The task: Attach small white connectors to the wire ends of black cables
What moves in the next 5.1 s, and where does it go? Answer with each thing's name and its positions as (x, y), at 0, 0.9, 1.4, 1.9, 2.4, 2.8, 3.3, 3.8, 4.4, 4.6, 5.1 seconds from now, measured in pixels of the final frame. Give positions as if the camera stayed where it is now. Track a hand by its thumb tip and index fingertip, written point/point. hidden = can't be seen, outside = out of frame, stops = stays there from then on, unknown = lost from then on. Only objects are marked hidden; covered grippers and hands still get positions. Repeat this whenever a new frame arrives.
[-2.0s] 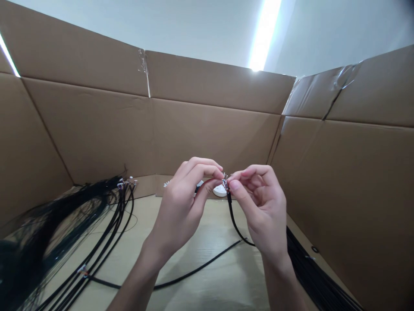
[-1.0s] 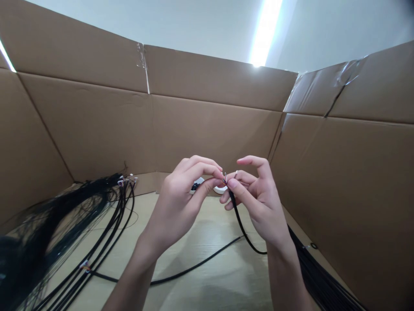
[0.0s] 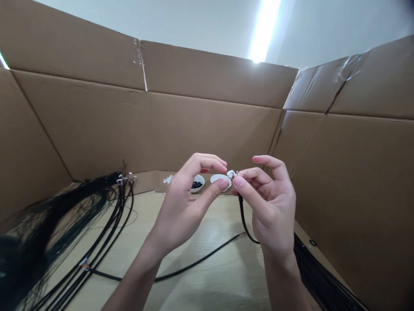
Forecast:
black cable with colored wire ends: (244, 223) (241, 222) (239, 222) (243, 226) (249, 231) (252, 230) (255, 229) (254, 229) (255, 227) (252, 225) (252, 225)
small white connector: (231, 175) (227, 180) (223, 182) (226, 182) (232, 191) (239, 193) (241, 192) (241, 190) (236, 181) stops
left hand: (227, 179)/(226, 177) (218, 184)/(226, 189) (218, 175)/(221, 181) (225, 177)/(228, 196) (234, 186)/(239, 203) (240, 190)/(246, 209) (243, 188)/(248, 204) (241, 186)/(248, 203) (235, 182)/(240, 193) stops
right hand: (236, 177)/(253, 162) (232, 184)/(256, 168) (229, 184)/(251, 168) (231, 184)/(255, 170) (239, 191)/(266, 174) (243, 195)/(268, 173) (246, 193)/(266, 172) (243, 190)/(257, 172) (238, 182)/(251, 170) (238, 182)/(253, 169) (235, 181)/(257, 173)

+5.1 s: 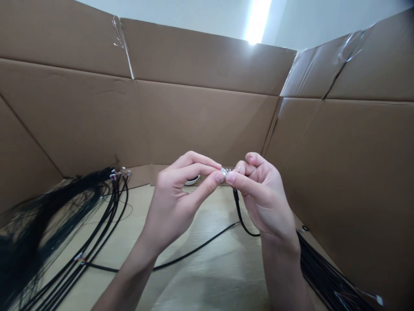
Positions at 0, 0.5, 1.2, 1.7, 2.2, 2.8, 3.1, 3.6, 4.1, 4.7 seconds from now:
black cable with colored wire ends: (240, 217) (235, 217) (230, 214) (231, 214) (226, 208) (224, 209) (224, 213) (248, 206) (265, 201) (247, 220)
small white connector: (224, 173) (220, 172) (218, 172) (218, 168) (217, 166) (215, 169) (214, 174) (249, 155) (279, 149) (242, 165)
black cable with white connectors: (168, 264) (168, 264) (168, 264) (168, 264) (168, 264) (168, 264) (168, 264) (168, 264) (152, 246) (116, 279)
left hand: (223, 173)/(229, 182) (220, 170)/(226, 180) (215, 173)/(222, 180) (216, 168)/(220, 175) (213, 165)/(215, 169) (209, 166)/(212, 172) (211, 170)/(212, 179) (229, 173)/(230, 177) (234, 189)/(233, 194) (229, 202)/(230, 220)
right hand: (223, 173)/(247, 164) (224, 170)/(242, 158) (220, 173)/(250, 171) (224, 166)/(243, 161) (218, 172)/(231, 160) (216, 167)/(229, 155) (216, 171)/(222, 159) (252, 154)/(266, 150) (281, 147)/(296, 145) (247, 162)/(260, 154)

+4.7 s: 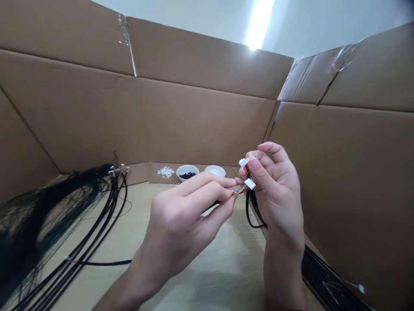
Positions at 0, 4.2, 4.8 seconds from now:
black cable with colored wire ends: (247, 210) (231, 203) (227, 206)
small white connector: (243, 162) (223, 164) (219, 167)
black cable with white connectors: (128, 262) (137, 244) (137, 244)
right hand: (248, 158)/(259, 152) (227, 160)/(242, 148) (223, 162)/(238, 151)

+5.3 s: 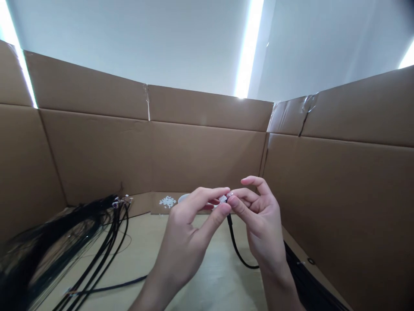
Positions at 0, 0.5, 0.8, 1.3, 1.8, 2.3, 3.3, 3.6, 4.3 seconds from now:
black cable with colored wire ends: (234, 244) (221, 230) (224, 231) (225, 235) (223, 233) (223, 238) (226, 233) (224, 229) (225, 235)
small white connector: (223, 200) (209, 192) (214, 196) (214, 197) (214, 196) (214, 198) (218, 193) stops
left hand: (226, 201)/(232, 192) (217, 194)/(215, 189) (221, 199)/(218, 195) (220, 199)/(217, 197) (219, 199)/(217, 194) (219, 201)/(216, 198) (216, 198)/(217, 200) (214, 202)/(218, 199) (218, 200)/(222, 204)
right hand: (228, 194)/(242, 184) (223, 190)/(237, 182) (221, 195)/(223, 189) (222, 196)/(223, 202) (221, 195)/(220, 199) (220, 203)/(216, 204) (221, 192)/(221, 203) (220, 192)/(219, 198) (222, 190)/(219, 189)

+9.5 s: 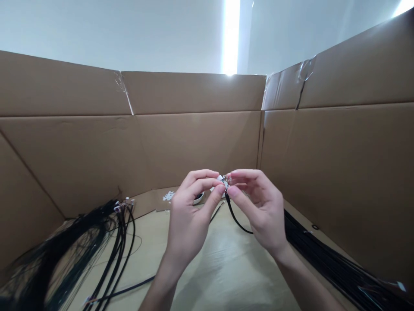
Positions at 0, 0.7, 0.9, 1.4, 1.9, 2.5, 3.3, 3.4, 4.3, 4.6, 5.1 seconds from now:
black cable with colored wire ends: (235, 219) (246, 223) (247, 223) hidden hidden (245, 220) (244, 225) (244, 226) (239, 218) (239, 219) (242, 227)
small white connector: (221, 179) (226, 183) (226, 185) (225, 185) (227, 185) (228, 186) (225, 194) (225, 194) (223, 196) (225, 195) (222, 191)
left hand: (223, 185)/(226, 190) (228, 188)/(229, 192) (228, 189)/(229, 195) (225, 188)/(229, 196) (228, 189)/(235, 192) (228, 190)/(232, 186) (228, 190)/(233, 191) (225, 188)/(233, 192) (216, 196)/(225, 202) (223, 198)/(228, 204) (225, 192)/(230, 201)
right hand: (230, 188)/(232, 178) (229, 188)/(230, 199) (227, 190)/(233, 202) (233, 198)/(233, 190) (235, 191)/(233, 190) (236, 186)/(235, 194) (228, 197)/(229, 203) (229, 195)/(229, 202) (232, 197)/(231, 204) (237, 199)/(233, 207) (229, 204)/(225, 206)

